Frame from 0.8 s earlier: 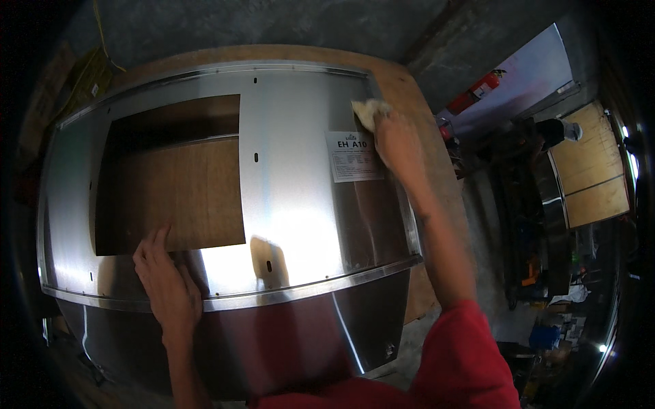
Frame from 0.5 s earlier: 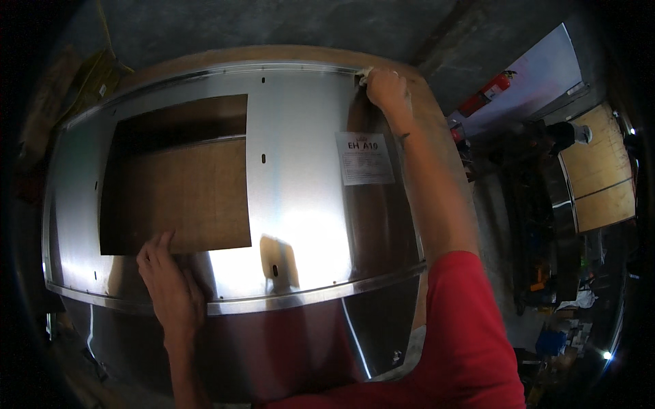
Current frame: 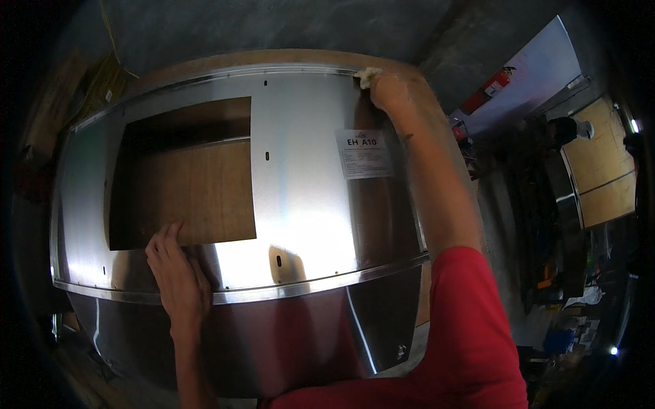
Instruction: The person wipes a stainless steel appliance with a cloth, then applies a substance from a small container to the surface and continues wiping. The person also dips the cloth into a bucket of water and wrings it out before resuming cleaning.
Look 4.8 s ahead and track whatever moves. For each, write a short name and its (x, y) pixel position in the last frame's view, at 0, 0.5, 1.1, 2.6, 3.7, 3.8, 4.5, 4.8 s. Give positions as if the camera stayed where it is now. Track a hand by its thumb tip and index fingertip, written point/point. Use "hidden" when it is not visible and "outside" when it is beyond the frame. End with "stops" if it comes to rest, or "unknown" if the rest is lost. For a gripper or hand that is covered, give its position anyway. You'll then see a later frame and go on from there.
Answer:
beige cleaning cloth: (366, 77) (398, 183) (443, 341) (480, 329) (431, 236) (427, 243) (435, 235) (450, 227)
left hand: (185, 264)/(176, 224) (186, 248)/(175, 219) (180, 230)/(183, 205) (481, 327)/(479, 318) (451, 254)/(448, 248) (447, 252)/(445, 245) (445, 256)/(442, 249) (446, 241)/(441, 230)
right hand: (376, 86)/(376, 86) (408, 200)/(409, 191) (450, 332)/(450, 328) (492, 329)/(479, 329) (435, 250)/(433, 250) (428, 249)/(426, 249) (436, 237)/(436, 233) (453, 227)/(449, 224)

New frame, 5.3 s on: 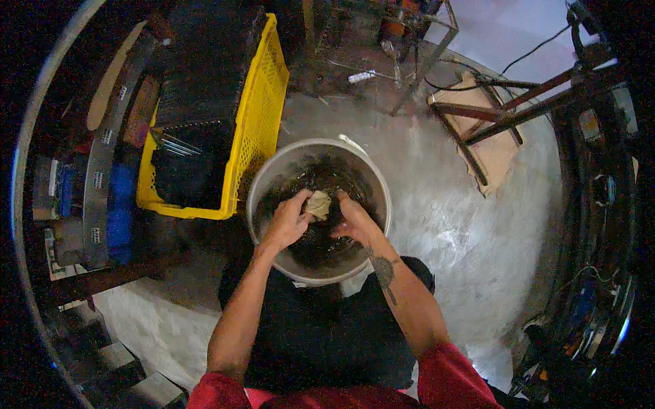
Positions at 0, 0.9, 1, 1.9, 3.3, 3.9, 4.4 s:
beige cleaning cloth: (318, 204) (328, 212) (333, 209) (328, 202) (333, 198) (334, 218) (324, 200)
left hand: (309, 215)/(310, 194) (296, 212)/(325, 184) (300, 205)/(331, 176) (306, 180)/(310, 167) (340, 192)/(340, 190) (342, 185)/(346, 180) (323, 190)/(326, 194)
right hand: (339, 194)/(330, 200) (341, 187)/(331, 182) (345, 187)/(334, 182) (347, 174)/(324, 181) (340, 218)/(346, 207) (321, 213)/(317, 217) (328, 221)/(334, 209)

